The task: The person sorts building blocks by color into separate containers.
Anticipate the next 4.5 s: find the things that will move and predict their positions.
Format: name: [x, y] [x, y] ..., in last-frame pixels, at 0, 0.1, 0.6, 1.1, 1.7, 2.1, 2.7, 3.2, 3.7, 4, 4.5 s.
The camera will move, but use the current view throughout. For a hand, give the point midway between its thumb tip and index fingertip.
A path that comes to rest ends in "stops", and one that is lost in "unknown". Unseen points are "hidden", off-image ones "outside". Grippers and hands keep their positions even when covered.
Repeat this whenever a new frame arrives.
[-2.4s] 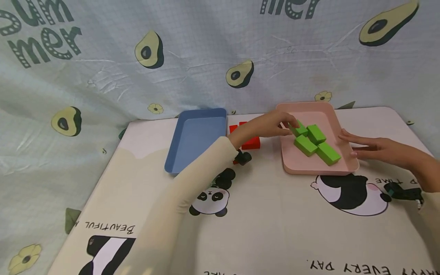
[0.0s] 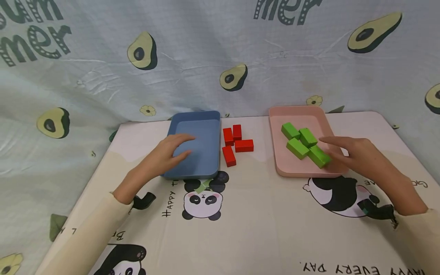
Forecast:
left hand: [190, 146] [187, 146] [178, 147] [173, 147] [166, 145] [161, 141] [163, 145] stops
right hand: [322, 147] [318, 148] [302, 152] [283, 151] [264, 146] [254, 144] [244, 144] stops

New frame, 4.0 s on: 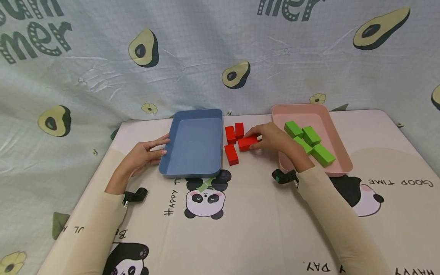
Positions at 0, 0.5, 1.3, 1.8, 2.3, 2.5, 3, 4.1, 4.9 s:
red rectangular block: [247, 143] [245, 143] [238, 141] [235, 144] [230, 145] [227, 146] [220, 148] [205, 152] [195, 153]
right hand: [245, 143] [244, 144] [236, 143] [233, 145] [227, 146] [225, 147] [216, 149] [203, 153] [192, 154]

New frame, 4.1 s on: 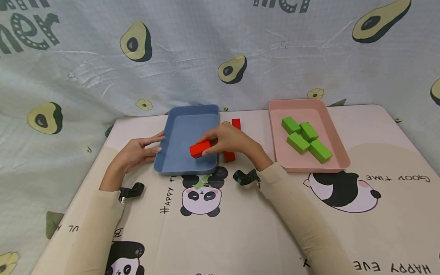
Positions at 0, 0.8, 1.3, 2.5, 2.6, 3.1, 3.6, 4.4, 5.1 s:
red rectangular block: [201, 149] [191, 151] [188, 150] [183, 149] [182, 150] [180, 152] [178, 151] [177, 155] [177, 156]
right hand: [198, 150] [188, 151] [185, 149] [179, 148] [179, 149] [177, 152] [174, 149] [172, 155] [179, 145]

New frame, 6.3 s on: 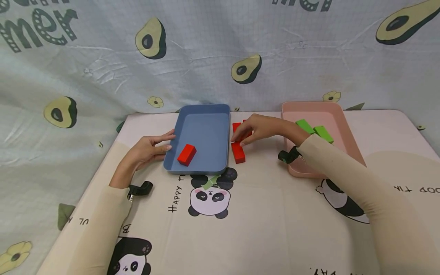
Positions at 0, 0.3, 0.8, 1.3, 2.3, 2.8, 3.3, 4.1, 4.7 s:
red rectangular block: [238, 153] [238, 153] [240, 155] [241, 155] [241, 158] [241, 157] [240, 158] [230, 148] [227, 149]
right hand: [234, 145] [234, 146] [236, 155] [237, 157] [235, 160] [234, 158] [232, 158] [223, 148] [220, 150]

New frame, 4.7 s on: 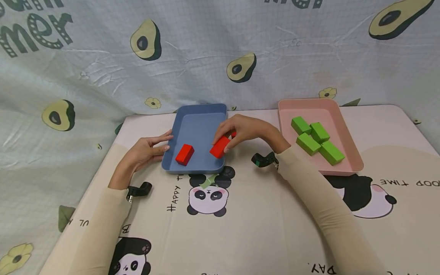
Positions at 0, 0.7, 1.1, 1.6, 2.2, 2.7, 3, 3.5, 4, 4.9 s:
red rectangular block: [220, 147] [216, 148] [212, 150] [206, 149] [199, 150] [199, 150] [198, 150] [200, 146] [199, 144] [193, 144]
right hand: [216, 149] [214, 148] [210, 149] [204, 149] [197, 150] [196, 150] [196, 150] [197, 145] [196, 144] [189, 144]

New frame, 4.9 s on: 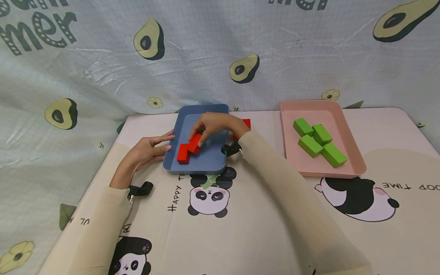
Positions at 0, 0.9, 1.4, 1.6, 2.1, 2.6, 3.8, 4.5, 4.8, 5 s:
right hand: [191, 144] [194, 148] [192, 149] [191, 150] [203, 137] [233, 130] [246, 122] [247, 130] stops

